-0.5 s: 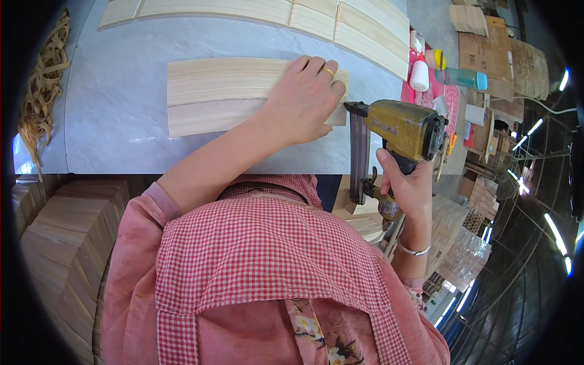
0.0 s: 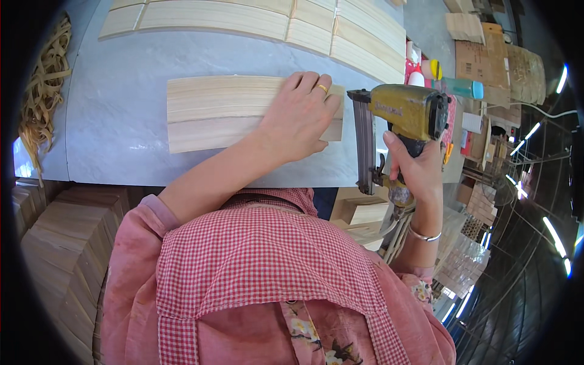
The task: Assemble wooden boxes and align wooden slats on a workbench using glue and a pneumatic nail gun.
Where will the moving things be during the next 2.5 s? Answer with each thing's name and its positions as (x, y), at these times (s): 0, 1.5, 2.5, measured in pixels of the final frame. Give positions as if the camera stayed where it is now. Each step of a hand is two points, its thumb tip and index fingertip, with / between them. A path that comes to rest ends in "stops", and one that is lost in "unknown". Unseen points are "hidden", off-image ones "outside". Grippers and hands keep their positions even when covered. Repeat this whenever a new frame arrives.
yellow pneumatic nail gun: (403, 111) (389, 149) (336, 167)
pale wooden slat box: (255, 111) (300, 106) (295, 108)
left hand: (321, 131)/(327, 100) (268, 125)/(267, 102) (248, 145)/(242, 115)
right hand: (388, 136)/(392, 143) (373, 174)/(378, 172) (318, 204)/(327, 181)

